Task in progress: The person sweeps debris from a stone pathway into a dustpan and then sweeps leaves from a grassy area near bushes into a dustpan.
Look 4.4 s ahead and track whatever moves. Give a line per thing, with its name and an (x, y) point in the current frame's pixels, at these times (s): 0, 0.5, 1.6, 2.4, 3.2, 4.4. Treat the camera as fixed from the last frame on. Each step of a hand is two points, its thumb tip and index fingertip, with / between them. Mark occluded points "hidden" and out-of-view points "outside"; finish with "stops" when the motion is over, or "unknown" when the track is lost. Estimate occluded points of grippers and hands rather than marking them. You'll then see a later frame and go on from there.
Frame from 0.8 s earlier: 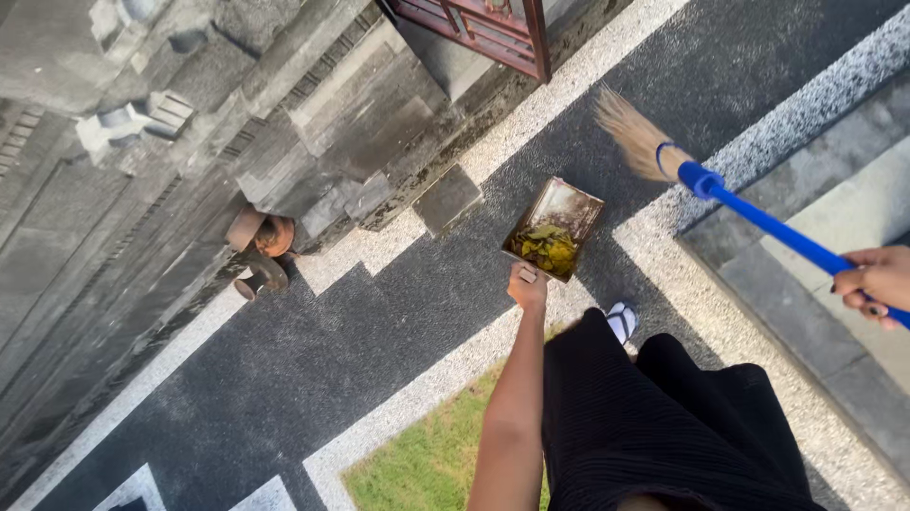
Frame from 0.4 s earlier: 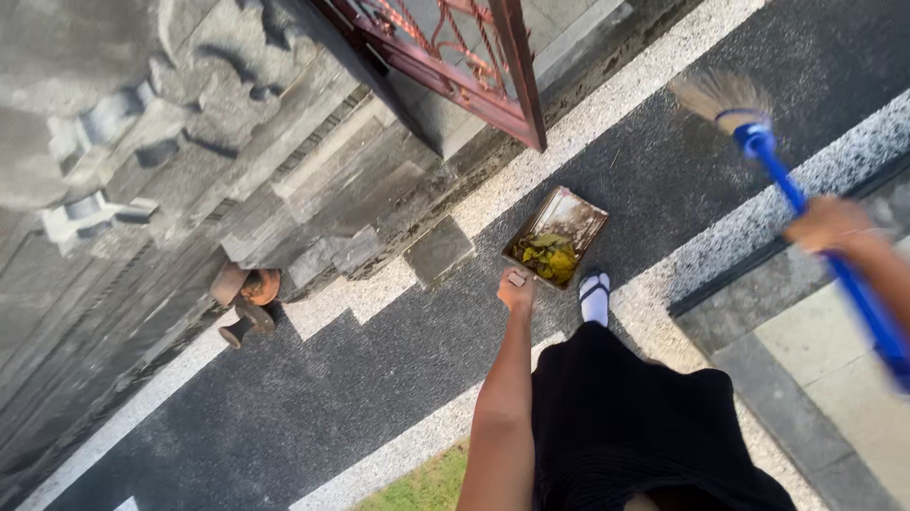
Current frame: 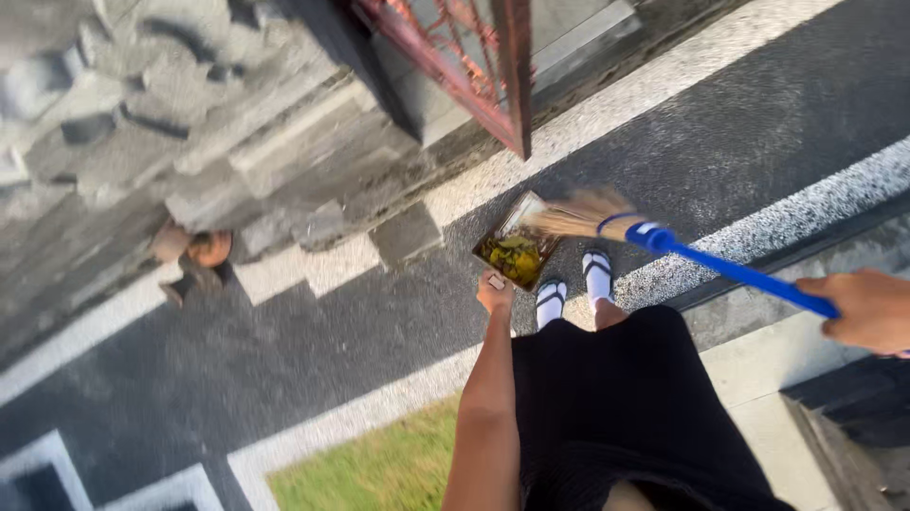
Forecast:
blue-handled straw broom: (682, 251) (612, 257) (681, 269) outside outside hidden
metal dustpan with wooden handle: (520, 244) (499, 298) (525, 313) (692, 54) outside outside
left hand: (504, 274)/(496, 271) (505, 342)/(496, 344) (532, 355)/(526, 357) (631, 129)/(616, 138) outside outside
right hand: (826, 328)/(788, 289) (690, 263)/(675, 251) (797, 308)/(789, 308) outside outside outside

